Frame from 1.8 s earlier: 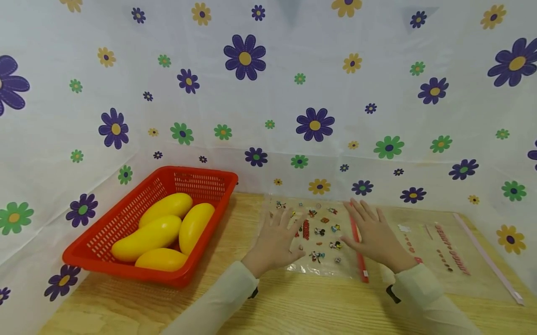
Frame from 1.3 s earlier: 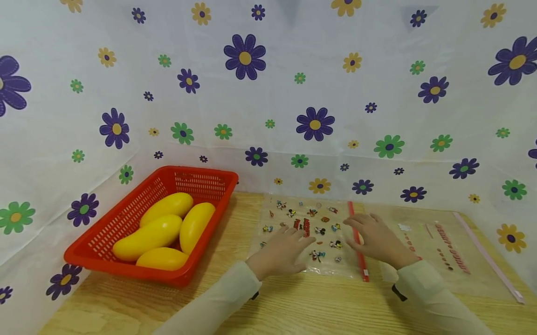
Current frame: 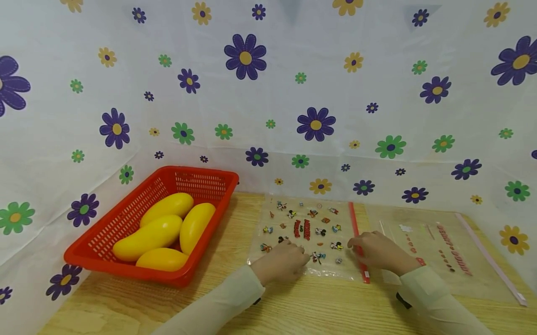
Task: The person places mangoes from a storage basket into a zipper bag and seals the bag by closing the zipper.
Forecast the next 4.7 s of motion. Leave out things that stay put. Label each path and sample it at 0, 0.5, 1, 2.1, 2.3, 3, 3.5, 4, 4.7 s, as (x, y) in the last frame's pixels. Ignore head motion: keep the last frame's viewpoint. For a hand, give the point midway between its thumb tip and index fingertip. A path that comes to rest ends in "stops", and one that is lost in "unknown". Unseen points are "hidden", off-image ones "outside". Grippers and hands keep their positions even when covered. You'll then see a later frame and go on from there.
clear cartoon-print bag with red zipper: (309, 234) (309, 234) (309, 234) (306, 234) (305, 236) (299, 238) (297, 237) stops
left hand: (293, 260) (294, 260) (292, 261) (287, 261) (285, 262) (311, 267) (314, 259) (309, 254) (300, 252)
right hand: (338, 247) (338, 248) (339, 250) (343, 258) (340, 258) (329, 254) (324, 251) (328, 248) (332, 246)

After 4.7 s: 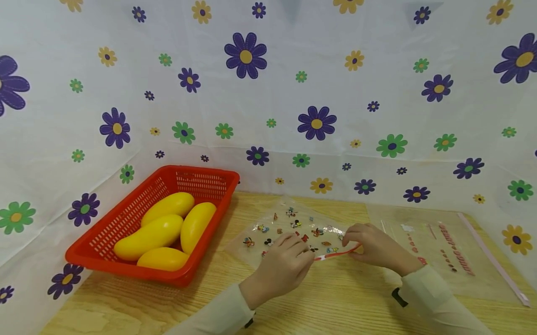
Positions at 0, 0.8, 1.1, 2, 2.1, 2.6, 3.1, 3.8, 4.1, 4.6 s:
clear cartoon-print bag with red zipper: (295, 234) (302, 235) (306, 235) (317, 232) (316, 232) (315, 232) (308, 232) (304, 231) stops
left hand: (301, 251) (291, 250) (282, 245) (265, 236) (267, 236) (290, 242) (288, 240) (281, 240) (281, 241) (281, 246)
right hand: (333, 245) (339, 245) (338, 247) (325, 245) (322, 245) (312, 243) (306, 243) (311, 245) stops

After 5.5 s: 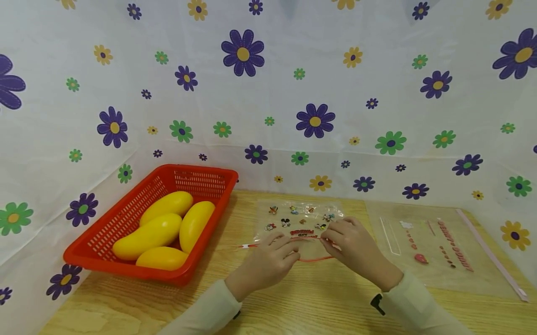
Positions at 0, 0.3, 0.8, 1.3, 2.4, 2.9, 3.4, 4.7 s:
left hand: (288, 248) (286, 246) (284, 252) (283, 258) (282, 257) (292, 269) (285, 272) (285, 270)
right hand: (311, 236) (311, 240) (315, 231) (316, 223) (305, 236) (309, 224) (315, 213) (305, 222)

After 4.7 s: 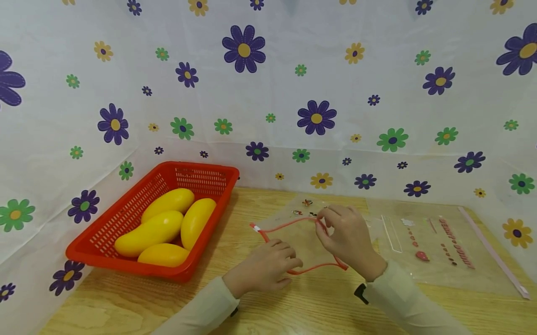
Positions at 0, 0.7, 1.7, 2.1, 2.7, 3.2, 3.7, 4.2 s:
left hand: (286, 267) (283, 273) (248, 221) (223, 185) (209, 180) (206, 188) (204, 201) (199, 209)

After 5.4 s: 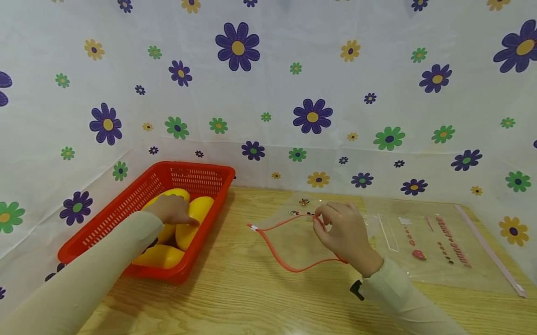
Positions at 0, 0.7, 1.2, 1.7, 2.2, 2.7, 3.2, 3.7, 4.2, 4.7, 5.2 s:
yellow mango: (194, 221) (195, 219) (195, 218) (195, 218) (196, 218) (196, 218) (196, 218) (197, 218) (196, 216) (194, 207) (190, 204)
left hand: (190, 218) (192, 215) (196, 209) (193, 212) (195, 216) (196, 218) (196, 215) (197, 214) (196, 211) (195, 204) (192, 196)

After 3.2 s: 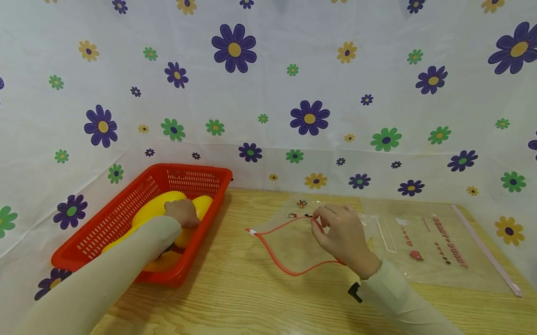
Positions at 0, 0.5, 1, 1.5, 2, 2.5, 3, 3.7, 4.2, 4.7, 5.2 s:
yellow mango: (193, 221) (194, 220) (193, 218) (191, 209) (187, 206) (184, 202) (184, 199) (202, 199) (218, 212) (232, 230) (249, 248)
left hand: (193, 218) (194, 216) (193, 213) (192, 206) (189, 198) (186, 196) (187, 195) (204, 195) (220, 207) (231, 223) (246, 240)

